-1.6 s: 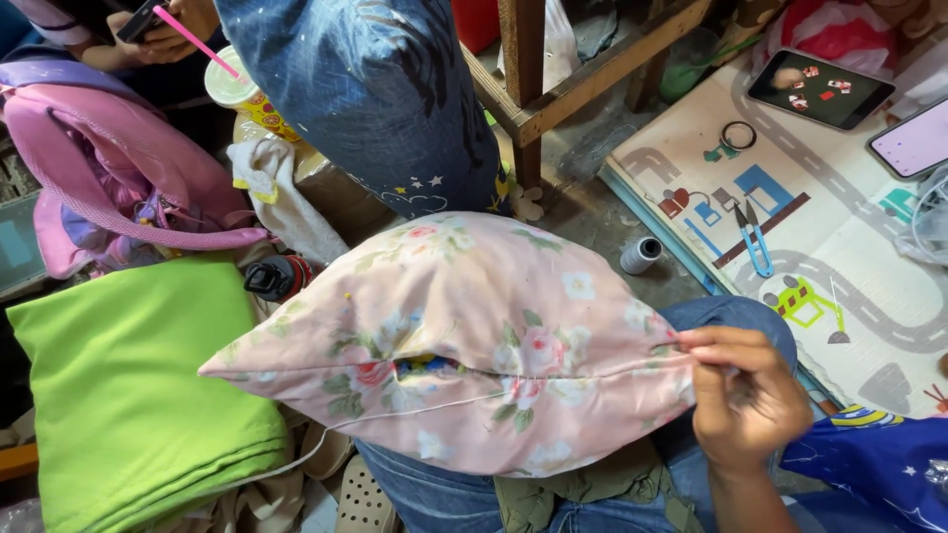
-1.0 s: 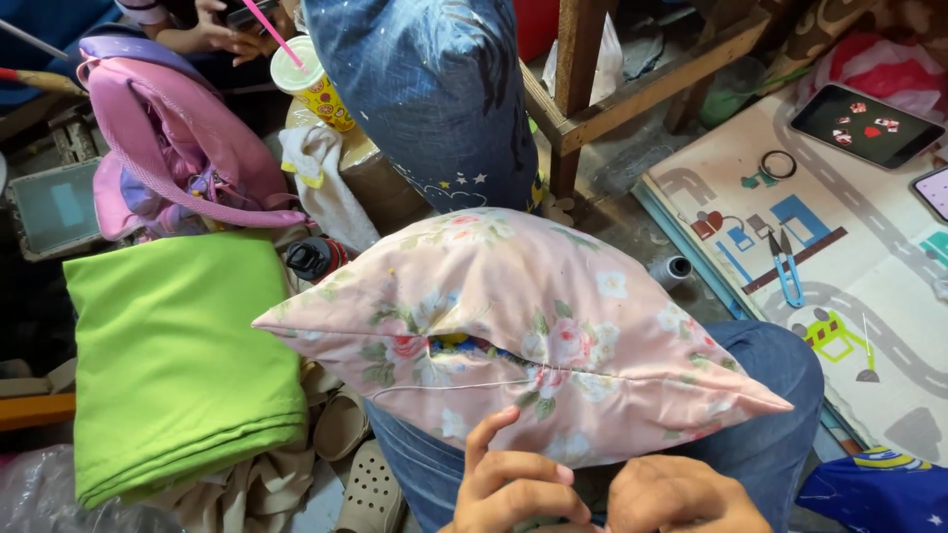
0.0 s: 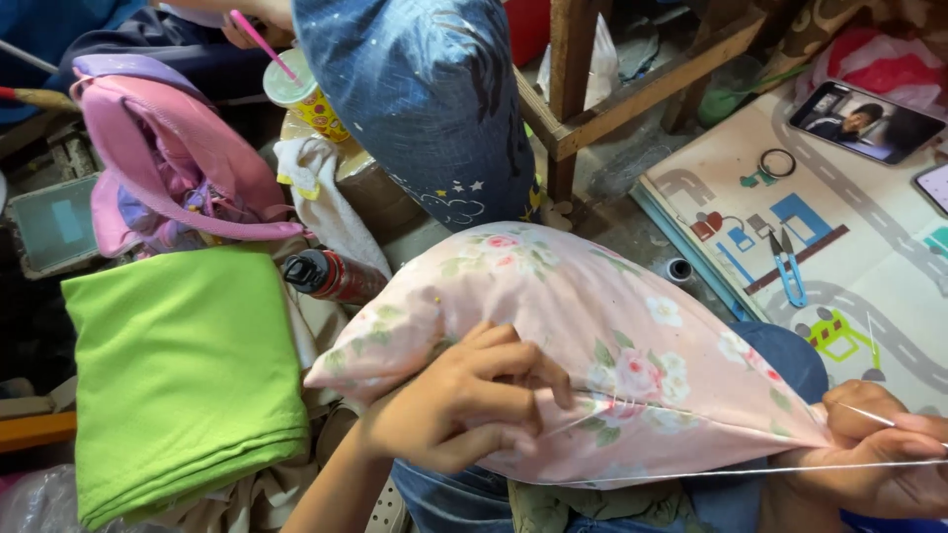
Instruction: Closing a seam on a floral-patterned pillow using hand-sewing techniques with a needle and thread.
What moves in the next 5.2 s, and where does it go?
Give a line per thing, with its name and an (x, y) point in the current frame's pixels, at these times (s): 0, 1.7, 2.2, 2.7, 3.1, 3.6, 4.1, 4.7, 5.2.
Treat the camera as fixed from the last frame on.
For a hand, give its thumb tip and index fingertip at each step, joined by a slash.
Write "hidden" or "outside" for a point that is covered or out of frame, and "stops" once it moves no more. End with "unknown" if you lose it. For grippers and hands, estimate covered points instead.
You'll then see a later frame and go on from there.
pink floral pillow: (551, 352) (548, 345) (520, 345) (512, 340) (508, 340) (509, 339) (511, 341) (509, 340) (504, 347)
sewing needle with white thread: (870, 416) (589, 522) (620, 393) (597, 406) (594, 406) (591, 405) (592, 404) (593, 408) (574, 411)
left hand: (530, 445)/(516, 446) (496, 390)/(488, 400) (478, 396)/(472, 411) (469, 396)/(457, 412) (471, 398)/(455, 415) (478, 400)/(453, 400) (521, 380)/(519, 368) (508, 393)/(515, 387) (508, 395)/(516, 382)
right hand: (936, 455)/(900, 420) outside (631, 403)/(640, 394) (607, 417)/(619, 409) (607, 416)/(616, 409) (595, 419)/(602, 405) (602, 419)/(605, 402) (601, 413)/(602, 403) (582, 422)/(585, 409)

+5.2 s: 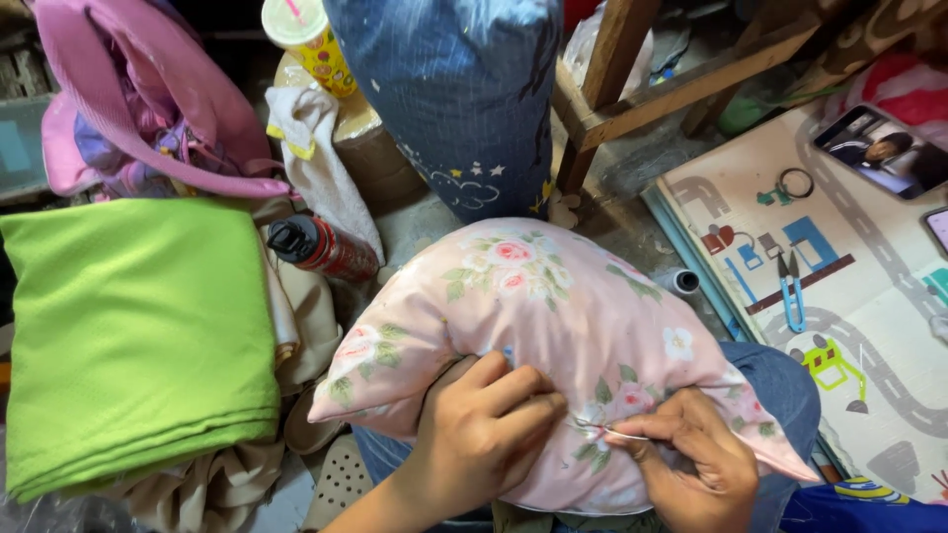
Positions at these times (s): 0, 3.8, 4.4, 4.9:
pink floral pillow: (541, 355) (565, 352) (565, 352) (556, 348)
sewing needle with white thread: (604, 429) (580, 513) (758, 517) (778, 503)
left hand: (553, 419)/(566, 406) (536, 492)/(541, 499) (390, 407)/(406, 378) (228, 329)/(260, 324)
right hand: (612, 441)/(618, 430) outside (732, 502)/(743, 501) (734, 456)/(763, 472)

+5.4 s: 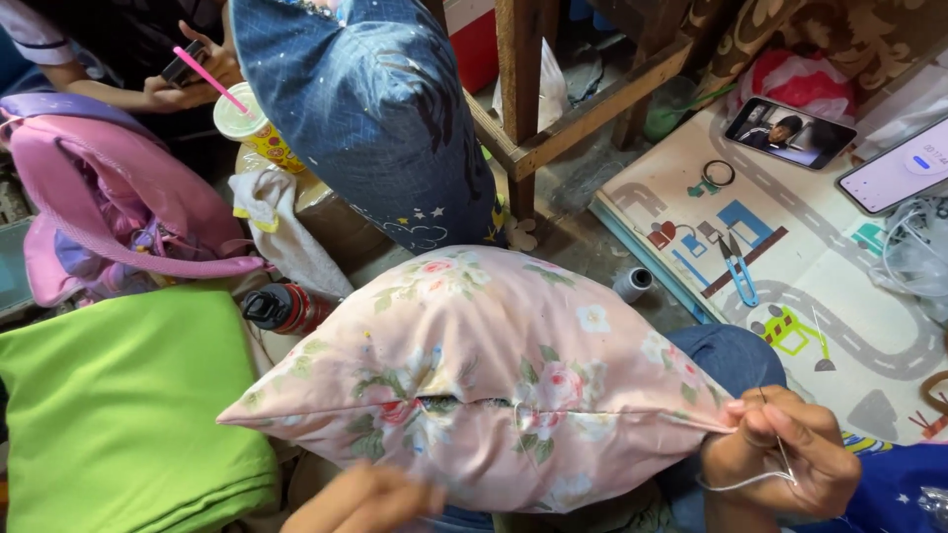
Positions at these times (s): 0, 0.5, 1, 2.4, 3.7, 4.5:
pink floral pillow: (481, 378) (514, 382) (532, 374) (533, 375) (551, 374) (566, 369)
sewing needle with white thread: (779, 441) (881, 446) (887, 410) (928, 447) (893, 396) (887, 438)
left hand: (420, 512)/(434, 508) (561, 459)/(564, 450) (536, 456)/(549, 454) (597, 408)/(601, 402) (574, 440)/(576, 393) (595, 416)/(594, 400)
right hand: (760, 407)/(786, 423) (874, 437)/(886, 430) (906, 426)/(895, 407) (896, 421)/(907, 420) (925, 410)/(910, 400) (904, 371)/(896, 370)

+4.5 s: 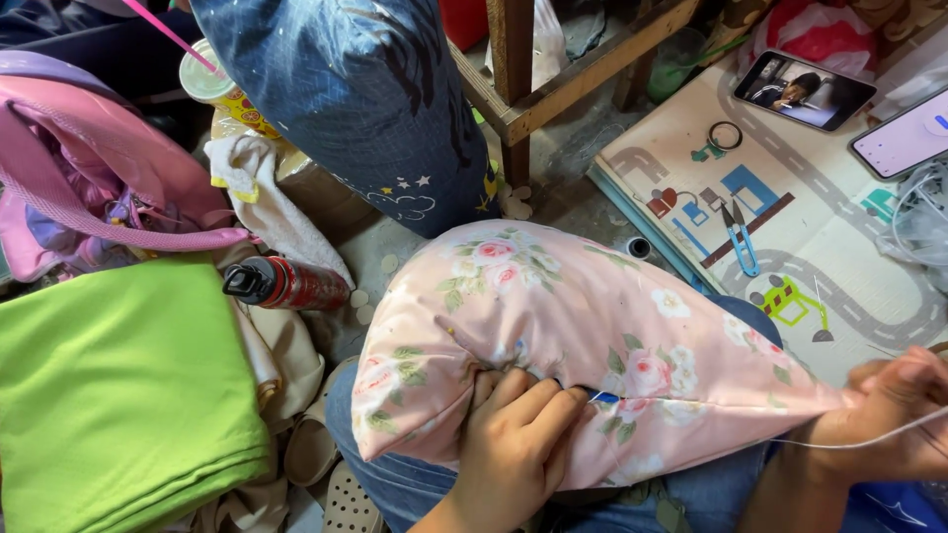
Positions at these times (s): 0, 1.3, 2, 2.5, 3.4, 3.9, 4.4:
pink floral pillow: (560, 352) (508, 350) stops
sewing needle with white thread: (896, 429) (625, 418) (612, 421) (608, 420) (583, 410) stops
left hand: (588, 410)/(588, 392) (545, 415)/(544, 405) (538, 410)/(537, 407) (540, 407)/(539, 404) (538, 415)/(540, 402) (535, 417)/(537, 405) (535, 418)/(537, 396)
right hand: (923, 361)/(914, 358) (601, 414)/(619, 407) (587, 421)/(602, 414) (585, 422)/(596, 413) (601, 420)/(591, 401) (601, 422)/(588, 408) (597, 421)/(590, 411)

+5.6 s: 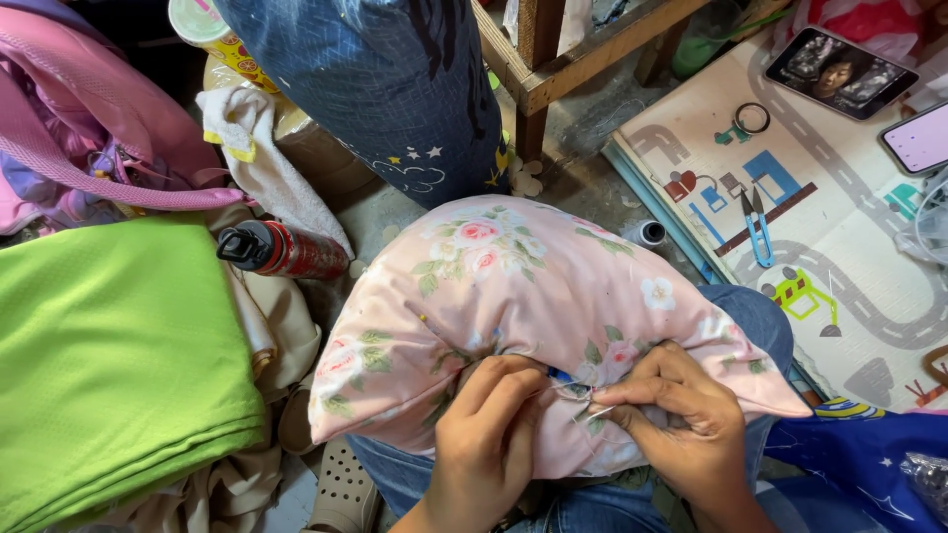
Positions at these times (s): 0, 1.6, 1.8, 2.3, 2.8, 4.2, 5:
pink floral pillow: (530, 332) (533, 343) (527, 343) (525, 343) (505, 355) (572, 353) (565, 355)
sewing needle with white thread: (592, 406) (601, 414) (594, 407) (467, 436) (376, 457) (520, 466) (553, 421)
left hand: (542, 402)/(551, 385) (583, 426)/(593, 407) (574, 424)/(575, 413) unknown
right hand: (596, 415)/(597, 399) (608, 419)/(611, 413) (604, 428)/(614, 409) (661, 410)/(670, 386) (782, 388)/(749, 392) outside/(880, 453) (943, 419)/(915, 439)

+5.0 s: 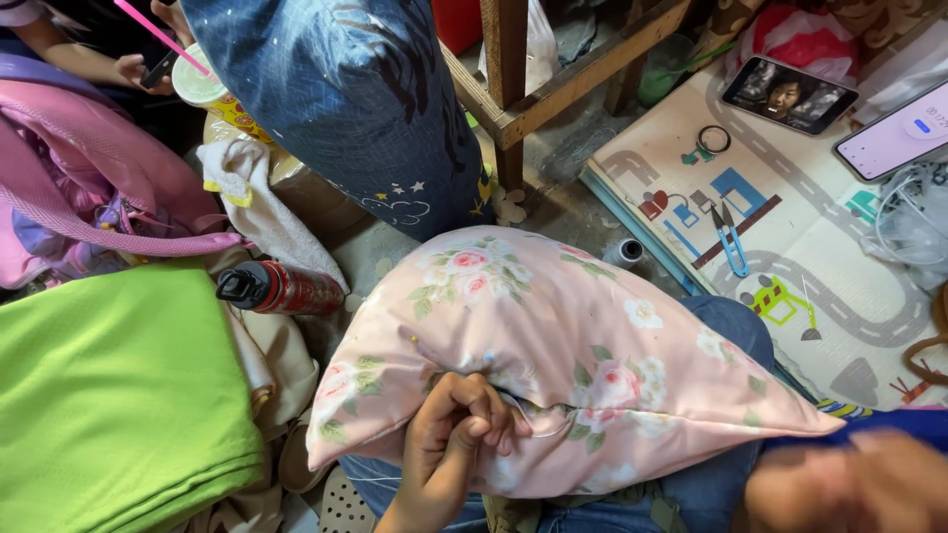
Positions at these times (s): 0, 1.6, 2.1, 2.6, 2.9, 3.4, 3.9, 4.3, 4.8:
pink floral pillow: (533, 363) (510, 365) (506, 364) (501, 372) (512, 372) (494, 365) (487, 361) (481, 362) (474, 359)
sewing needle with white thread: (541, 434) (648, 440) (650, 437) (609, 434) (584, 440) (564, 412) (567, 405) (561, 404) (549, 409)
left hand: (482, 414)/(484, 421) (447, 423)/(447, 428) (442, 426)/(443, 431) (516, 485)/(511, 480) (492, 503)/(493, 492) (458, 438)/(482, 412) (440, 425)/(471, 398) (402, 426)/(427, 393) (360, 425)/(373, 376)

